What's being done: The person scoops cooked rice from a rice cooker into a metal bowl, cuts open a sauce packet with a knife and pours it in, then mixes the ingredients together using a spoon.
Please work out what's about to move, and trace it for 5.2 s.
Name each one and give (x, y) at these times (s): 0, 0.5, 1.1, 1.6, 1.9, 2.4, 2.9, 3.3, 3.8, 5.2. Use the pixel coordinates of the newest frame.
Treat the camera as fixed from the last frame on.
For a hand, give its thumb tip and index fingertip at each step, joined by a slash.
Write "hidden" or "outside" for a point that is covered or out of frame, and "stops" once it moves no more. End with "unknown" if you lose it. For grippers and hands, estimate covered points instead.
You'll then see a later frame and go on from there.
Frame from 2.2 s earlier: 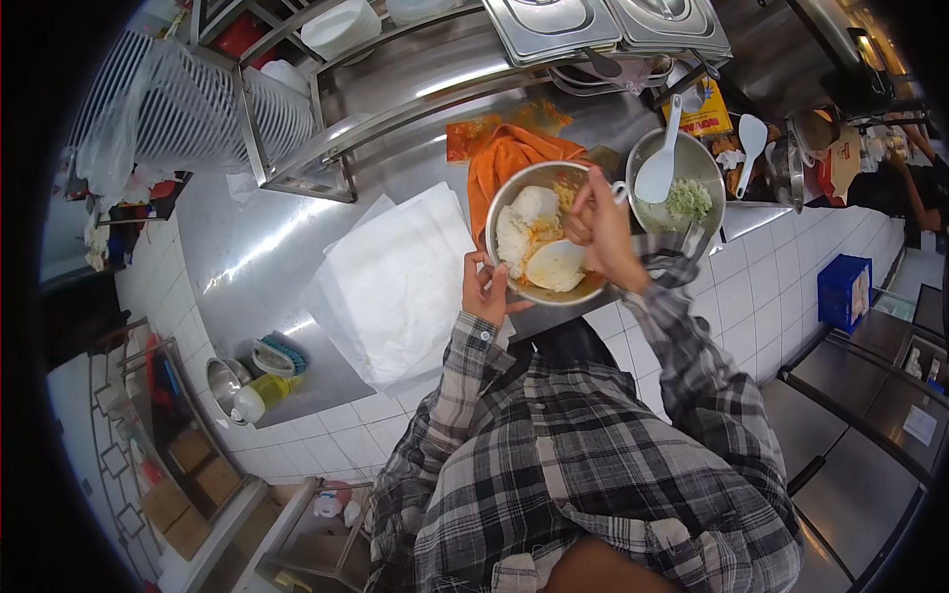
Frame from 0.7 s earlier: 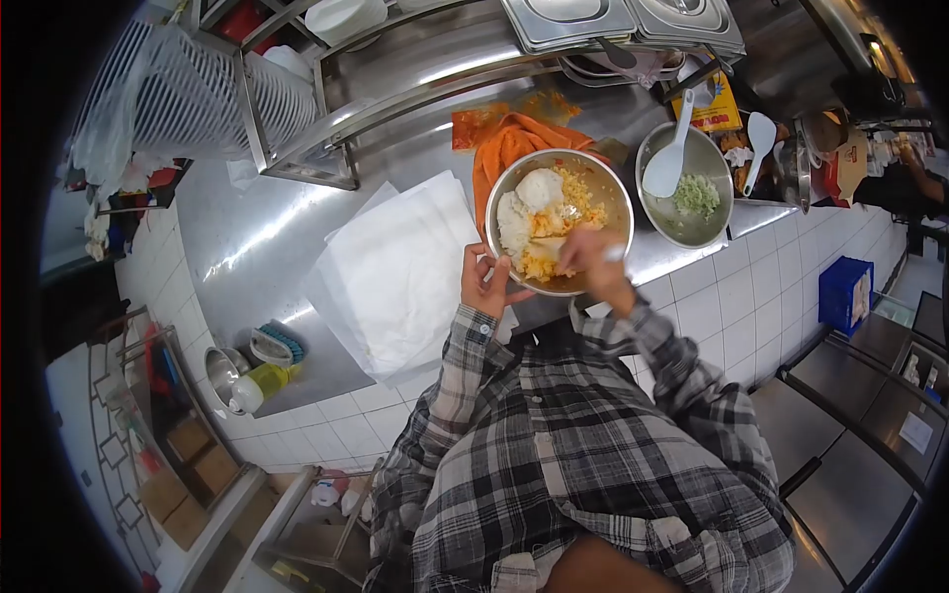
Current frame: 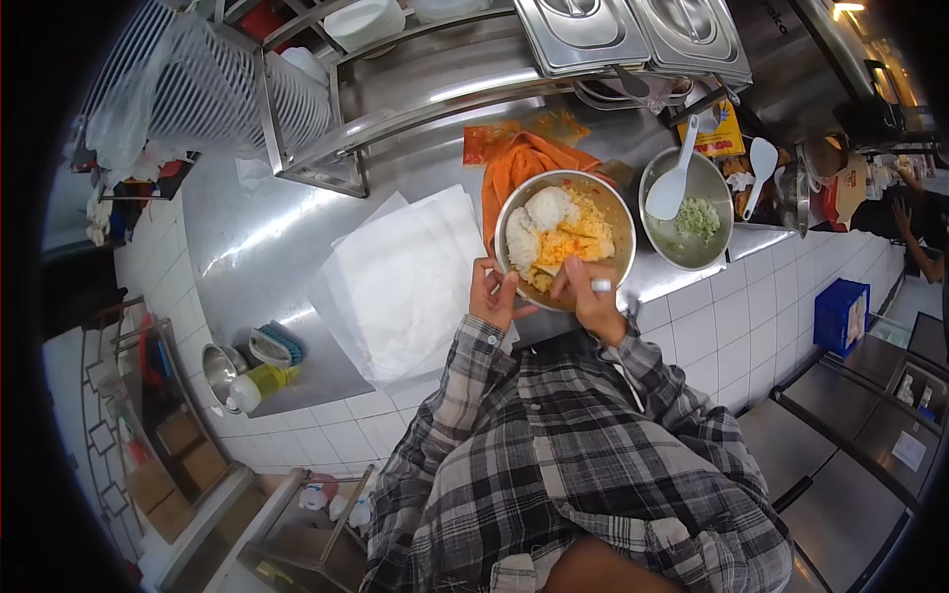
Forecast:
white plastic rice paddle: (560, 273) (562, 275) (593, 218) (568, 276) (572, 261) (576, 253) (593, 251) (601, 203) (605, 246) (583, 263)
left hand: (513, 272)/(504, 266) (512, 270)/(503, 264) (503, 266)/(490, 233) (501, 259)/(487, 230) (503, 264)/(488, 232) (498, 256)/(491, 229) (503, 256)/(490, 229) (501, 259)/(487, 233) (514, 278)/(497, 255) (520, 286)/(498, 267)
right hand: (583, 247)/(566, 284) (584, 260)/(568, 294) (627, 197)/(597, 237) (586, 270)/(573, 304) (611, 228)/(585, 265) (601, 223)/(589, 253) (647, 199)/(617, 226) (626, 156)/(599, 187) (675, 211)/(640, 213) (621, 235)/(587, 269)

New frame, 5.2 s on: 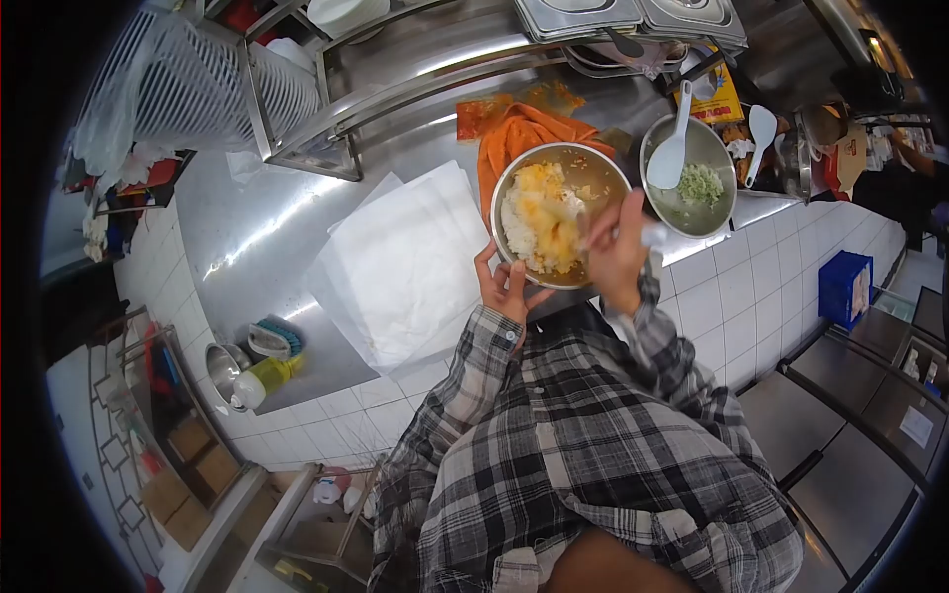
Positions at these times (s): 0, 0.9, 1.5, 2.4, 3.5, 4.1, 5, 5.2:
white plastic rice paddle: (587, 231) (596, 222) (636, 238) (652, 225) (593, 229) (616, 190) (592, 238) (589, 239)
left hand: (522, 260)/(499, 242) (500, 270)/(488, 246) (520, 231)/(529, 222) (546, 278)/(515, 258) (539, 269)/(527, 265) (541, 268)/(510, 244) (540, 272)/(505, 245) (545, 278)/(508, 253)
right hand: (625, 199)/(591, 237) (644, 180)/(610, 220) (719, 206)/(673, 247) (692, 201)/(644, 221) (642, 176)/(608, 209) (639, 163)/(608, 191) (611, 199)/(589, 243) (594, 224)/(584, 257)

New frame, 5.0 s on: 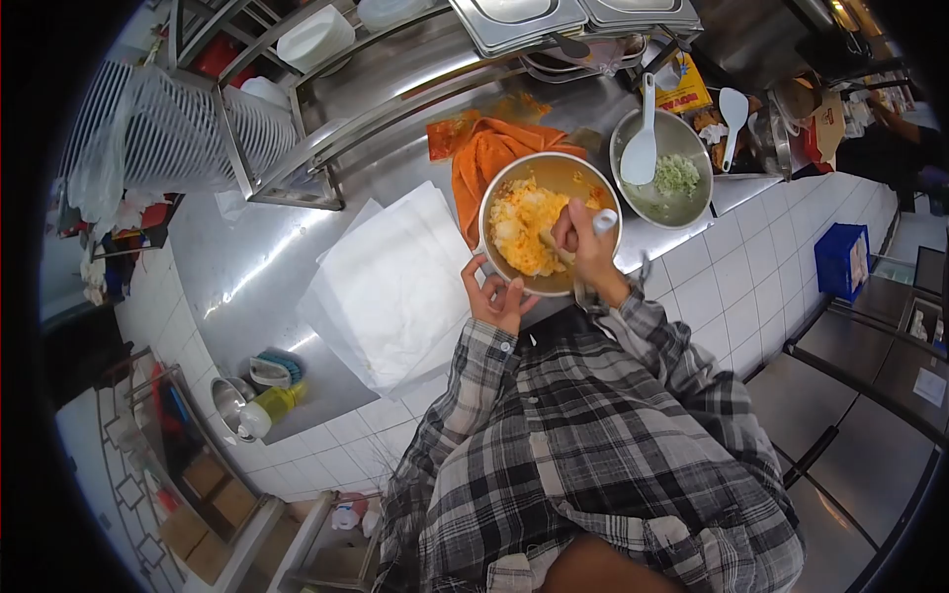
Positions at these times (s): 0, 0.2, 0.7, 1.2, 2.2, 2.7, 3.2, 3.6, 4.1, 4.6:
metal mixing bowl with rice and orange sauce: (550, 224) (548, 222) (547, 229) (553, 235) (557, 231) (554, 237) (567, 236) (561, 233) stops
white plastic rice paddle: (564, 240) (559, 242) (590, 228) (524, 229) (552, 273) (560, 195) (613, 248) (603, 219) (573, 204) (575, 247)
left hand: (520, 280)/(484, 257) (526, 285)/(488, 265) (503, 274)/(476, 254) (502, 272)/(478, 234) (502, 258)/(483, 228) (504, 264)/(482, 238) (522, 274)/(500, 252) (525, 280)/(501, 262) (519, 275)/(495, 260) (517, 272)/(495, 255)
right hand: (577, 199)/(562, 245) (561, 226)/(557, 260) (599, 216)/(580, 249) (493, 237)/(507, 244) (531, 334)/(546, 332) (562, 138)/(556, 183) (662, 211)/(623, 225) (670, 178)/(632, 169) (599, 141)/(580, 190) (579, 226)/(572, 266)

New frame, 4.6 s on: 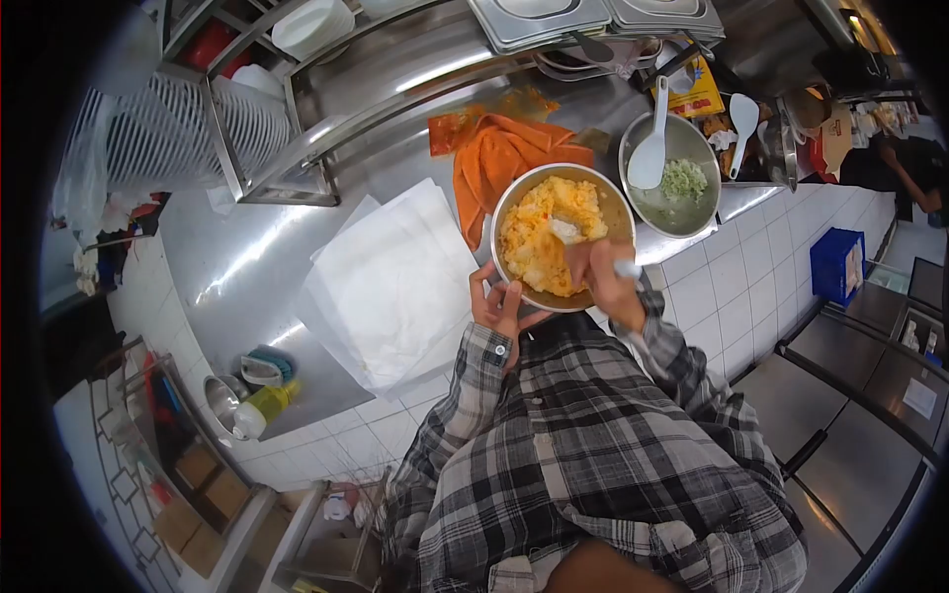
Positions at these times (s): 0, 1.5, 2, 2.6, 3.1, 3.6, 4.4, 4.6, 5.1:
metal mixing bowl with rice and orange sauce: (564, 237) (563, 229) (563, 229) (563, 229) (563, 229) (559, 226) (556, 215) (557, 222) (549, 234)
white plastic rice paddle: (584, 259) (571, 237) (641, 246) (643, 262) (656, 265) (582, 255) (602, 220) (589, 235) (575, 184)
left hand: (520, 279)/(497, 259) (469, 289)/(464, 274) (527, 266)/(526, 236) (479, 240)/(465, 222) (484, 252)/(482, 243) (496, 237)/(489, 219) (512, 257)/(489, 237) (515, 264)/(486, 238) (510, 281)/(481, 247)
right hand: (590, 239)/(580, 278) (599, 196)/(581, 247) (718, 208)/(676, 255) (713, 229)/(670, 273) (735, 233)/(691, 271) (626, 200)/(599, 243) (628, 169)/(609, 214) (608, 185)/(591, 224) (593, 144)/(583, 190)

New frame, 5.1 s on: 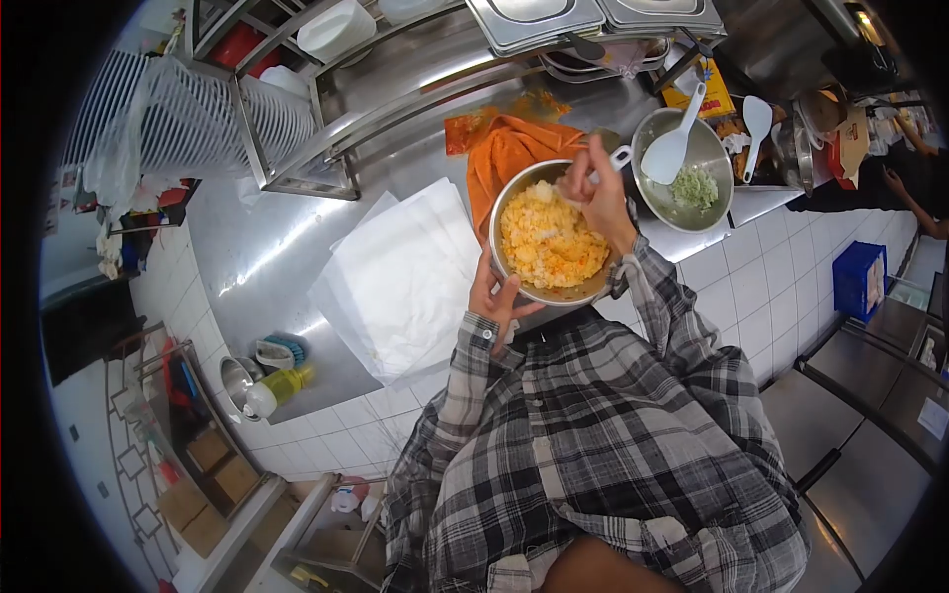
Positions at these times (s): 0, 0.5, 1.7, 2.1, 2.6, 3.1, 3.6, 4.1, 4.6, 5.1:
metal mixing bowl with rice and orange sauce: (559, 233) (558, 227) (569, 234) (570, 233) (567, 225) (573, 240) (573, 231) (573, 230) (567, 264) (565, 258)
white plastic rice paddle: (578, 181) (596, 217) (583, 206) (568, 242) (582, 252) (595, 212) (568, 283) (572, 227) (554, 238) (571, 276)
left hand: (515, 275)/(491, 242) (514, 271)/(493, 241) (533, 280)/(507, 255) (525, 275)/(501, 250) (521, 267)/(497, 244) (518, 272)/(496, 244) (518, 259)/(499, 233) (520, 261)/(501, 235) (508, 252)/(508, 220) (511, 235)/(511, 207)
right hand: (596, 142)/(586, 186) (646, 180)/(625, 233) (656, 137)/(625, 144) (594, 177)/(577, 223) (631, 203)/(611, 254) (620, 152)/(602, 198) (541, 343)/(551, 339) (577, 171)/(576, 217) (521, 216)/(551, 249) (553, 299)/(573, 315)

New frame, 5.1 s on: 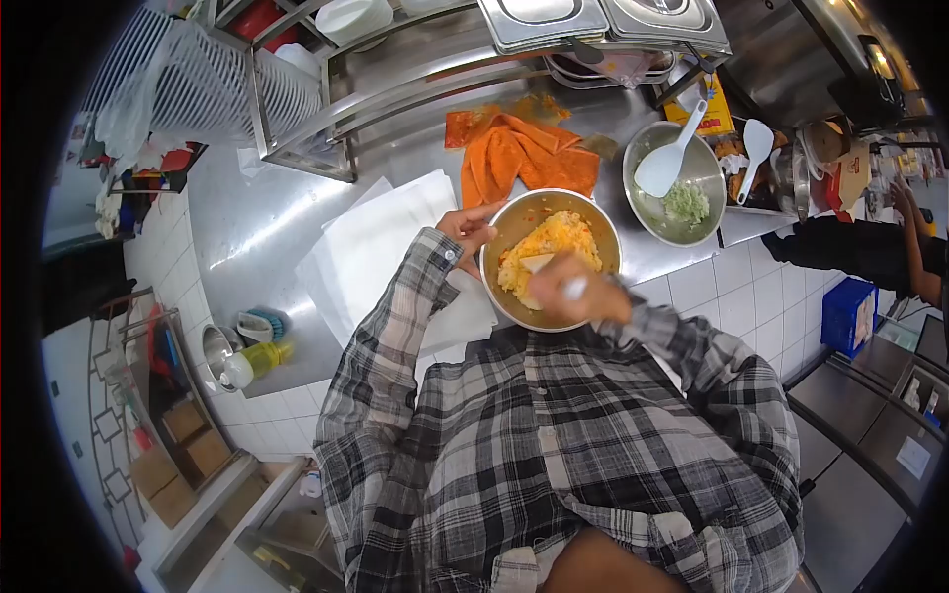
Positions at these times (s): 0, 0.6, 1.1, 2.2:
metal mixing bowl with rice and orange sauce: (550, 259) (546, 246) (547, 249) (577, 235)
white plastic rice paddle: (550, 273) (561, 227) (545, 278) (587, 258)
left hand: (498, 230)/(502, 203) (484, 252)/(476, 219) (491, 262)/(480, 226) (524, 269)/(504, 239)
right hand: (530, 293)/(549, 313) (555, 198)/(557, 238) (536, 253)/(552, 282) (564, 236)/(559, 262)

